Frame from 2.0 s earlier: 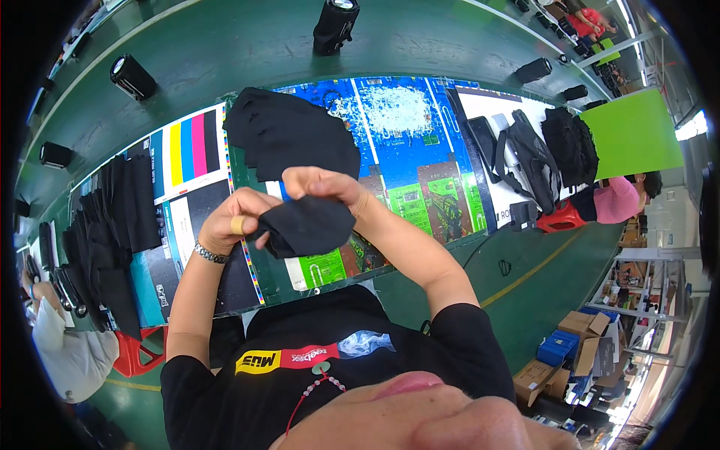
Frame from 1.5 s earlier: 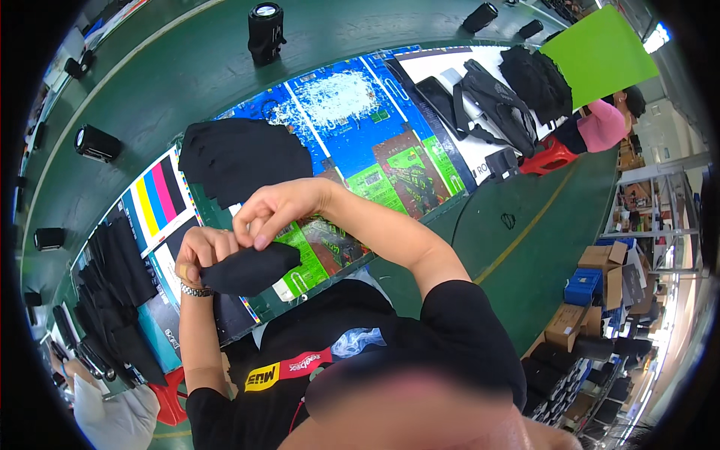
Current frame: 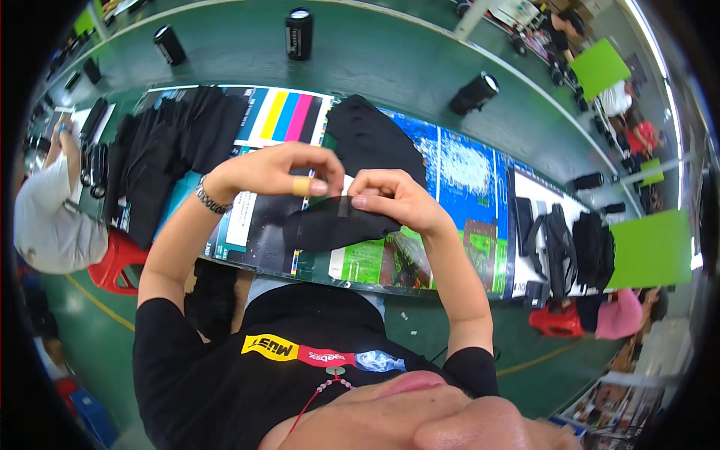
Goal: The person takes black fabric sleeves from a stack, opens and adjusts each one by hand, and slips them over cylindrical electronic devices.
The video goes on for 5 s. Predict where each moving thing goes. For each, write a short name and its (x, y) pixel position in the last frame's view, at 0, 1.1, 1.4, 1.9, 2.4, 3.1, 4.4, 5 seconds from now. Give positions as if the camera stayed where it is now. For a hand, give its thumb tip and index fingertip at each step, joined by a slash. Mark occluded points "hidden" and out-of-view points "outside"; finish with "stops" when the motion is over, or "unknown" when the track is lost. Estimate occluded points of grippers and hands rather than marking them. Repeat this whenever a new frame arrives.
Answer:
black fabric sleeve: (340, 224) (303, 5) (313, 9) (333, 24) (343, 28) (356, 38) (392, 27) (422, 37)
black cylindrical speaker: (298, 34) (298, 34) (298, 34) (298, 34) (333, 17) (352, 20) (407, 14) (438, 33)
left hand: (322, 208)/(334, 192) (302, 28)/(304, 31) (309, 17)/(310, 19) (323, 38)/(324, 44) (347, 31)/(348, 37) (344, 25)/(350, 30) (382, 28)/(375, 30) (403, 31)/(399, 31)
right hand: (355, 200)/(354, 204) (348, 20)/(342, 19) (351, 8)/(352, 7) (358, 38)/(352, 37) (365, 43)/(364, 46) (379, 61)/(371, 62) (376, 50)/(394, 47) (387, 38)/(401, 48)

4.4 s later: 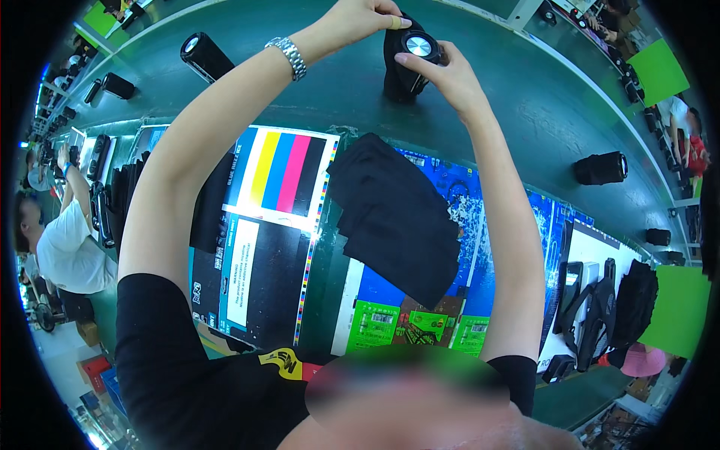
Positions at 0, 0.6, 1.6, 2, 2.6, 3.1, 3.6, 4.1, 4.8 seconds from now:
black fabric sleeve: (403, 51) (451, 67) (451, 78) (560, 145) stops
black cylindrical speaker: (408, 65) (479, 90) (452, 72) (559, 145) stops
black fabric sleeve: hidden hidden hidden (400, 229) (395, 221) (390, 213) (395, 214) (390, 201) (413, 179)
left hand: (409, 23)/(399, 25) (441, 32)/(435, 30) (421, 41)/(437, 59) (403, 54)/(409, 63) (367, 211)/(375, 198) (364, 198)/(374, 183) (380, 225)/(382, 204) (363, 216)/(368, 201) (364, 205)/(382, 191)
right hand: (401, 61)/(432, 47) (419, 37)/(442, 48) (460, 48)/(450, 49) (535, 90)/(520, 94) (412, 230)/(411, 215) (395, 235)/(413, 230) (393, 231)/(427, 232) (384, 228)/(408, 231) (440, 201)/(453, 182)

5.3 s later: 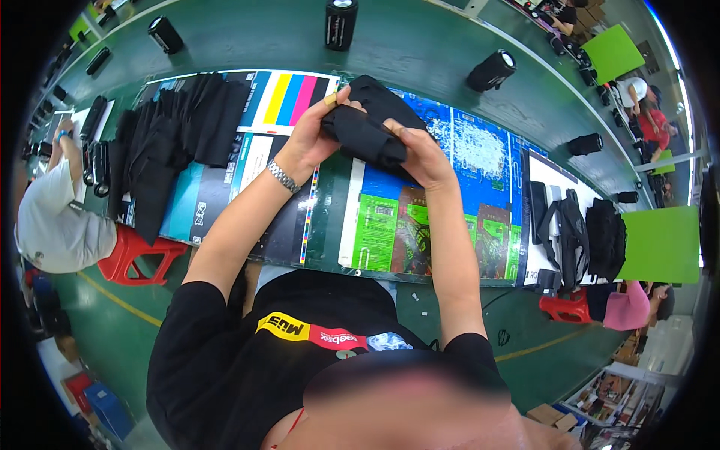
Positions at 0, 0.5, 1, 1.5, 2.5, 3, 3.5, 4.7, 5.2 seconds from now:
black fabric sleeve: (363, 135) (402, 144) (389, 63) (379, 13) (397, 41) (409, 41) (406, 25) (420, 29) (437, 32)
black cylindrical speaker: (341, 22) (341, 22) (341, 22) (341, 22) (394, 27) (406, 25) (411, 5) (426, 21) (446, 31)
left hand: (343, 89)/(354, 103) (392, 120)/(374, 136) (356, 35)/(362, 45) (362, 6)/(363, 9) (387, 32)/(388, 35) (392, 5)/(411, 22) outside/(422, 0) (418, 18)/(410, 21) (447, 15)/(440, 11)
right hand: (401, 131)/(381, 130) (422, 117)/(408, 120) (423, 51)/(403, 45) (402, 8)/(397, 8) (414, 49)/(410, 53) (420, 54)/(418, 59) (434, 42)/(404, 41) (413, 34)/(442, 27) (422, 30)/(441, 34)

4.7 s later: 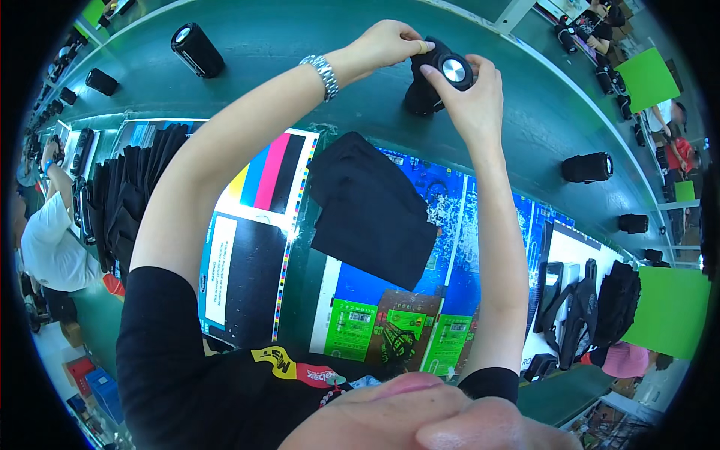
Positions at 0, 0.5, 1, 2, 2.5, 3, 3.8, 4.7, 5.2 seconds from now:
black fabric sleeve: (434, 70) (457, 76) (464, 74) (474, 100) (578, 167) stops
black cylindrical speaker: (436, 81) (460, 91) (463, 91) (476, 98) (580, 167) stops
black fabric sleeve: hidden hidden (367, 222) (367, 222) (386, 207) (377, 215) (375, 199) (394, 193) (386, 208)
left hand: (436, 45)/(426, 47) (477, 46)/(467, 39) (438, 8)/(464, 32) (459, 49)/(461, 70) (371, 218)/(371, 198) (355, 214)/(355, 202) (337, 208)/(348, 190) (354, 215)/(370, 199) (348, 200)/(366, 211)
right hand: (426, 72)/(470, 60) (439, 65)/(467, 65) (533, 54)/(492, 48) (516, 96)/(503, 97) (462, 184)/(460, 179) (385, 242)/(392, 236) (370, 251)/(399, 256) (428, 220)/(416, 203) (426, 214)/(405, 202)

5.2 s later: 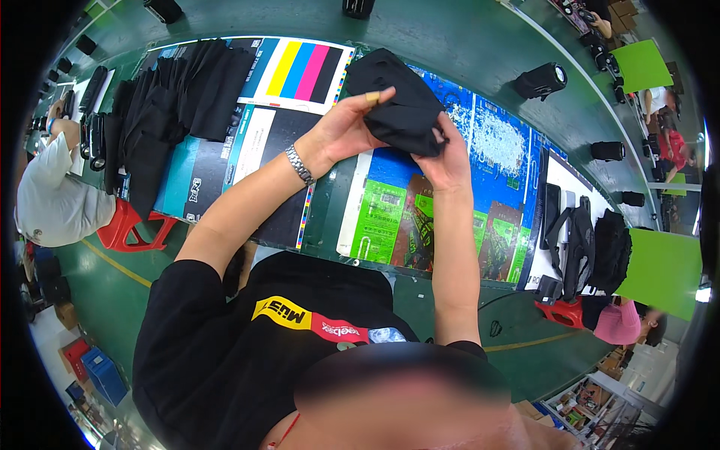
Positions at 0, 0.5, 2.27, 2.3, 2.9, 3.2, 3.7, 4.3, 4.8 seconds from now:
black fabric sleeve: (405, 118) (404, 165) outside outside (435, 14) (434, 24) (444, 26) (447, 17) (451, 21)
black cylindrical speaker: (358, 7) (358, 7) (358, 7) (358, 7) (358, 7) outside outside (459, 3) (460, 15)
left hand: (383, 88)/(399, 98) (359, 113)/(389, 139) outside outside outside (420, 11)/(422, 14) outside outside outside
right hand: (445, 111)/(426, 103) (482, 141)/(431, 138) outside outside (449, 11)/(449, 18) (449, 30)/(447, 35) (454, 29)/(447, 29) (480, 20)/(442, 15) (442, 16)/(475, 7)

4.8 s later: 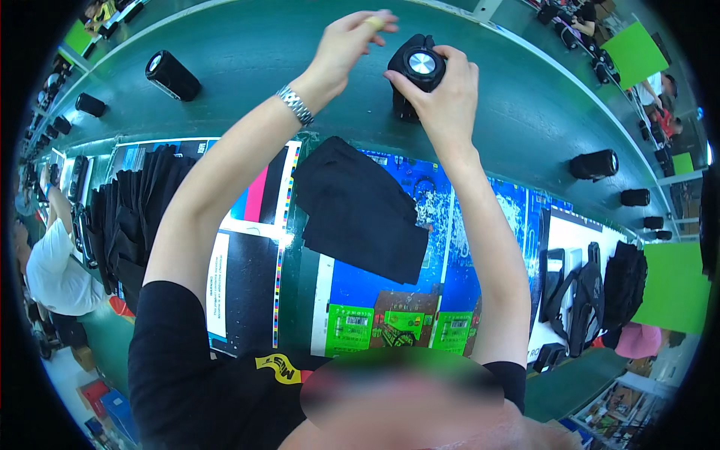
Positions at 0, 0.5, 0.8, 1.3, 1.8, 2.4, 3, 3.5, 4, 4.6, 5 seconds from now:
black fabric sleeve: (415, 74) (452, 71) (457, 78) (475, 97) (472, 106) (500, 256) stops
black cylindrical speaker: (414, 81) (444, 88) (451, 89) (473, 101) (473, 104) (503, 253) stops
black fabric sleeve: hidden hidden (369, 227) (369, 227) (369, 227) (362, 219) (356, 226) (365, 226) (366, 190) (360, 209) (371, 235)
left hand: (385, 19)/(394, 24) (465, 49)/(461, 49) (450, 14)/(454, 22) (458, 45)/(478, 69) (442, 57)/(445, 69) (345, 212)/(346, 197) (338, 207)/(346, 189) (343, 229)/(350, 215) (325, 208)/(338, 183) (332, 213)/(331, 186) (339, 224)/(354, 216)
right hand: (398, 77)/(441, 53) (434, 69)/(451, 63) (509, 76)/(477, 65) (502, 62)/(477, 64) (502, 89)/(487, 90) (393, 201)/(404, 183) (369, 229)/(392, 229) (364, 242)/(400, 237) (396, 210)/(418, 207) (389, 213)/(384, 201) (411, 221)/(383, 205)

